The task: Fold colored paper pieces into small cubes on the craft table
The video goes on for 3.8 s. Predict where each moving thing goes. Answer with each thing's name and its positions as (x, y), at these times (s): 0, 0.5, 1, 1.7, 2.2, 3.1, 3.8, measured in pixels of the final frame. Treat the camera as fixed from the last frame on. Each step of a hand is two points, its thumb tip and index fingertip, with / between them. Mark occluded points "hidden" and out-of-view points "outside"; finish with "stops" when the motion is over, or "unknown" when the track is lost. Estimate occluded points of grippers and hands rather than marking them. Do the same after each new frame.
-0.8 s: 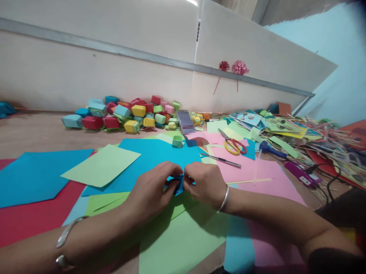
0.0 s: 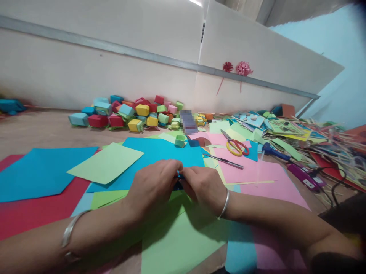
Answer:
small blue folded paper box: (179, 178) (178, 180) (174, 188) (178, 200) (181, 203) (183, 202) (175, 175)
left hand: (173, 174)/(176, 175) (168, 181)/(181, 161) (180, 159)/(190, 174) (185, 165)/(194, 194) (186, 170)/(195, 201) (185, 171)/(196, 201) (167, 148)/(186, 168)
right hand: (181, 177)/(185, 179) (186, 176)/(186, 183) (183, 183)/(180, 183) (179, 189)/(183, 192) (182, 195)/(184, 193) (181, 194)/(183, 193) (190, 170)/(179, 171)

